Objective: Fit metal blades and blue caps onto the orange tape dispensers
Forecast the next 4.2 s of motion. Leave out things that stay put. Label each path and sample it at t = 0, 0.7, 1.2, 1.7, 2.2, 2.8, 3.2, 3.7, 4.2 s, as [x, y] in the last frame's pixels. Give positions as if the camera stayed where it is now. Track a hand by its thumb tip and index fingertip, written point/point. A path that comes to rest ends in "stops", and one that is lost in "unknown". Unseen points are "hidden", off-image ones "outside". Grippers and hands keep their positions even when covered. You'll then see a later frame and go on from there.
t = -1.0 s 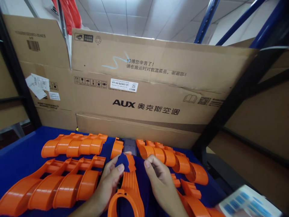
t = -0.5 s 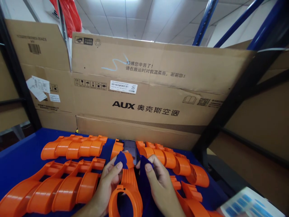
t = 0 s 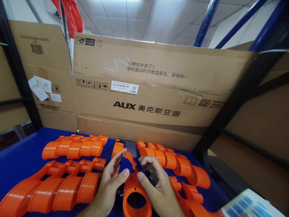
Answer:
orange tape dispenser: [135, 184] [134, 184] [131, 175] [131, 164] [142, 164] [114, 141] [109, 144] [108, 148] [108, 148]
large blue dispenser cover: [144, 172] [146, 176] [143, 177] [135, 177] [153, 164] [122, 137] hidden hidden hidden
left hand: [127, 169]/[123, 151] [131, 176]/[125, 153] [124, 181]/[119, 152] [126, 169]/[118, 155] [134, 190]/[126, 153] [108, 154]/[115, 135] [105, 151]/[117, 135] [104, 157]/[116, 135] [94, 153]/[106, 138]
right hand: [139, 170]/[142, 165] [141, 179]/[141, 162] [135, 184]/[139, 158] [133, 183]/[136, 159] [147, 170]/[151, 151] [175, 157]/[155, 154] [179, 157]/[160, 155] stops

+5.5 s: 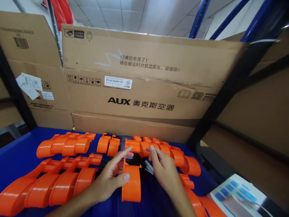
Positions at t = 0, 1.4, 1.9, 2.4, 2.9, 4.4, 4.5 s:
orange tape dispenser: [131, 175] [125, 181] [124, 182] [126, 182] [129, 182] [117, 184] [117, 184]
serrated metal blade: hidden [143, 153] [141, 149] [140, 148] [136, 148] [126, 148] [127, 148]
left hand: [129, 177]/[131, 149] [123, 171]/[122, 147] [123, 172]/[122, 147] unknown
right hand: [149, 148]/[148, 158] [145, 149]/[147, 142] [145, 147]/[145, 145] [145, 148]/[144, 146] [142, 154]/[138, 148] [148, 158]/[149, 162] [145, 157]/[149, 165]

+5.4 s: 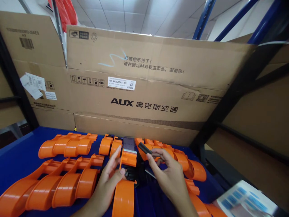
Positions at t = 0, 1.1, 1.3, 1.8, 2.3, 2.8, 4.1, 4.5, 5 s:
serrated metal blade: hidden [130, 154] [130, 154] [131, 155] [126, 157] [126, 158] [124, 157] [124, 157] [124, 155]
black plastic roller: [145, 149] [130, 159] [130, 159] [130, 160] [126, 163] [126, 163] [124, 161] stops
small blue cap: hidden hidden hidden hidden [145, 157] [138, 164] [135, 165] [133, 167] [131, 164]
right hand: [148, 155]/[149, 153] [155, 164]/[157, 163] [153, 166]/[156, 164] [156, 154]/[155, 158] [145, 156]/[148, 152] [140, 160]/[139, 151] [136, 168]/[137, 172] [134, 170]/[138, 176] [134, 171]/[137, 177]

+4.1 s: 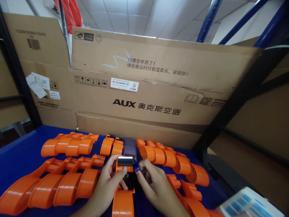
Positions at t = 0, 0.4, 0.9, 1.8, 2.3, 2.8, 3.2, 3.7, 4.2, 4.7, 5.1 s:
orange tape dispenser: [124, 193] [124, 193] [125, 193] [125, 202] [120, 194] [121, 199] [126, 197] [127, 193] [132, 179] [129, 176] [128, 162]
small blue cap: [136, 166] [134, 168] [133, 165] [130, 177] [116, 164] [117, 171] [124, 173] [123, 167] [121, 172] [122, 182] hidden
large blue dispenser cover: hidden hidden hidden hidden hidden [139, 190] [142, 182] [138, 172] [141, 169] [142, 171] [135, 174]
left hand: [127, 165]/[126, 160] [128, 166]/[126, 159] [127, 164]/[126, 156] [133, 181]/[135, 164] [116, 161]/[125, 159] [118, 165]/[124, 158] [126, 169]/[131, 159] [122, 164]/[124, 154] [121, 170]/[117, 152] [119, 183]/[113, 154] [123, 174]/[117, 153]
right hand: [138, 169]/[139, 174] [135, 171]/[139, 178] [136, 172]/[139, 179] [135, 171]/[137, 170] [135, 187]/[142, 189] [145, 171]/[147, 175] [143, 161]/[147, 170] [138, 170]/[138, 165] [136, 175]/[135, 160] [137, 178]/[141, 155] [134, 178]/[136, 158]

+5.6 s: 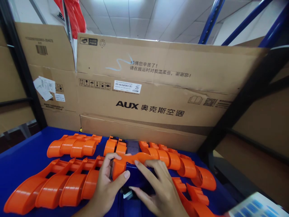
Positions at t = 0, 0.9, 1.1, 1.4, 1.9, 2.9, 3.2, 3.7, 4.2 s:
orange tape dispenser: [130, 164] [141, 174] [134, 165] [99, 136] [101, 141] [99, 146] stops
orange tape dispenser: [92, 180] [92, 180] [92, 180] [92, 180] [92, 180] [94, 180] [129, 192] [143, 189] [126, 185]
large blue dispenser cover: [137, 177] [153, 157] [144, 155] hidden hidden hidden hidden hidden hidden
left hand: [127, 170]/[119, 158] [140, 189]/[142, 166] [127, 179]/[134, 162] [94, 145]/[104, 129] [98, 147]/[109, 132] [82, 195]/[103, 172] [110, 212]/[135, 206] [147, 181]/[152, 163] [127, 161]/[126, 151]

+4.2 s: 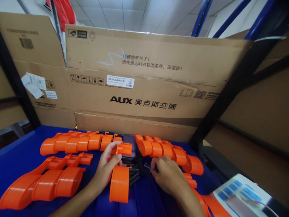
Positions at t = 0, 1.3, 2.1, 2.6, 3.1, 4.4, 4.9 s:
orange tape dispenser: [121, 175] [119, 181] [128, 184] [123, 182] [123, 185] [127, 182] [125, 188]
serrated metal blade: [149, 168] [142, 149] [132, 150] [128, 145] [130, 148] [129, 148] [129, 153]
left hand: [121, 154]/[120, 144] [120, 154]/[119, 145] [128, 161]/[125, 151] [123, 154]/[121, 147] [125, 157]/[123, 148] [128, 161]/[123, 145] [129, 162]/[125, 152]
right hand: [155, 167]/[154, 168] [144, 149]/[142, 153] [138, 155]/[131, 150] [144, 159]/[148, 166] [140, 163]/[145, 168] [138, 157]/[135, 149] [151, 149]/[148, 147]

